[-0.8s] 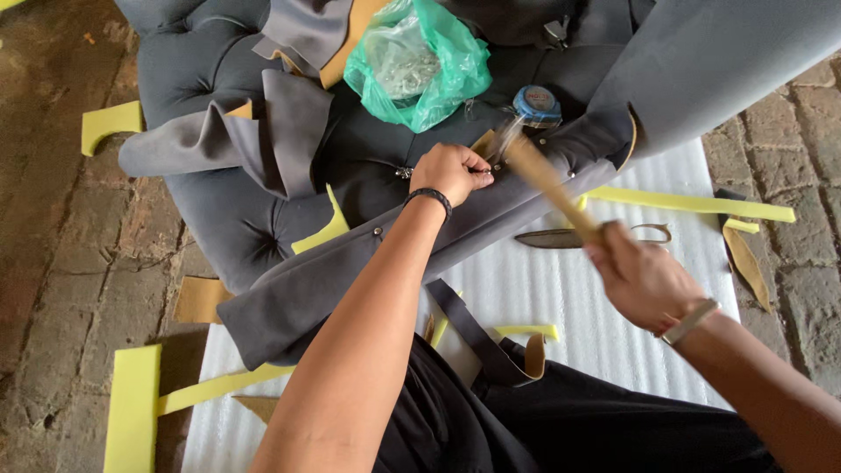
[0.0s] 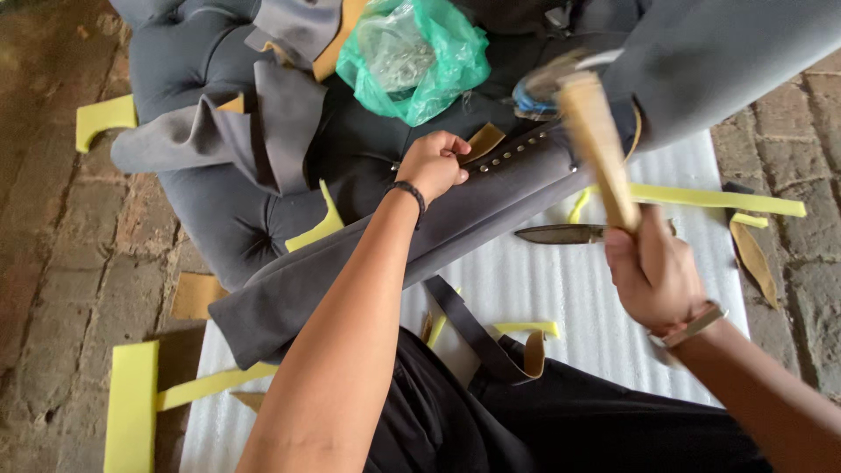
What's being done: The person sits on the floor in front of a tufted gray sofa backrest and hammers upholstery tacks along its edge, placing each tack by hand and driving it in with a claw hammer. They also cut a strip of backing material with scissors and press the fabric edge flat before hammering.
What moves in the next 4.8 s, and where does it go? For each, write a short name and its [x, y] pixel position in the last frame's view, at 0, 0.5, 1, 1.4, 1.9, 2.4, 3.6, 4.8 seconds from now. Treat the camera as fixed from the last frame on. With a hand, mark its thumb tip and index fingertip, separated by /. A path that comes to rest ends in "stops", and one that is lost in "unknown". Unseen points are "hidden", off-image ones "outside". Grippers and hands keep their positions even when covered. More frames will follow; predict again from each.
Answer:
wooden-handled claw hammer: [606, 164] [573, 185] [587, 204] [549, 208] [593, 175] [586, 158] [592, 197] [582, 190]
left hand: [463, 178]/[464, 153] [462, 171]/[466, 150] [463, 169]/[468, 150] [461, 163]/[469, 151] [460, 166]/[470, 149] [460, 165]/[469, 150] [456, 164]/[468, 154] [468, 158]/[479, 151]
right hand: [601, 233]/[615, 235] [597, 248]/[616, 254] [590, 243]/[616, 240] [578, 261]/[597, 260] [633, 212]/[638, 239] [607, 209]/[624, 229] [593, 249]/[617, 250] [612, 242]/[639, 244]

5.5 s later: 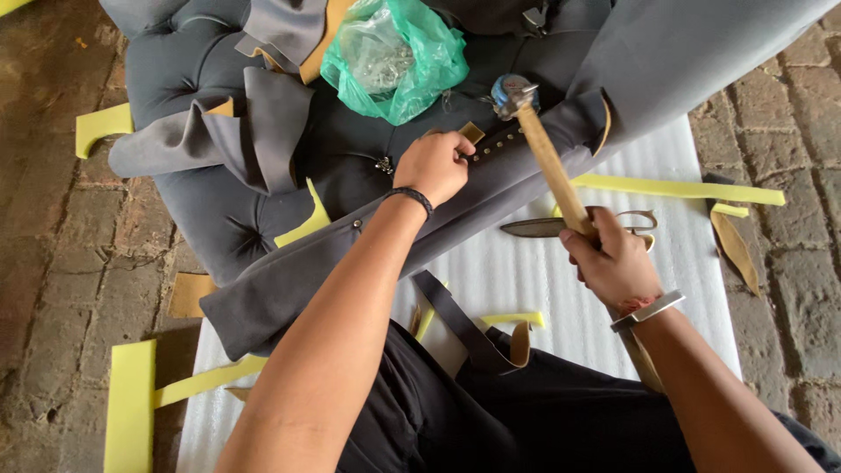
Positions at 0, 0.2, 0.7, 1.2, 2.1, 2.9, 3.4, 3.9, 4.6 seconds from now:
wooden-handled claw hammer: [557, 180] [557, 177] [577, 163] [629, 139] [614, 125] [648, 122] [655, 121] [619, 172] [471, 136]
left hand: [458, 161]/[468, 154] [457, 163]/[462, 153] [450, 165]/[456, 159] [526, 179]/[502, 150] [529, 180]/[505, 153] [521, 178]/[499, 153] [519, 178]/[497, 153] [499, 171]/[494, 153] [365, 149]/[373, 146]
right hand: [562, 237]/[579, 234] [560, 235]/[577, 236] [588, 222]/[584, 234] [647, 166]/[656, 181] [634, 156]/[658, 169] [653, 167]/[677, 175] [646, 161]/[669, 166] [609, 224]/[630, 216] [454, 167]/[458, 164]

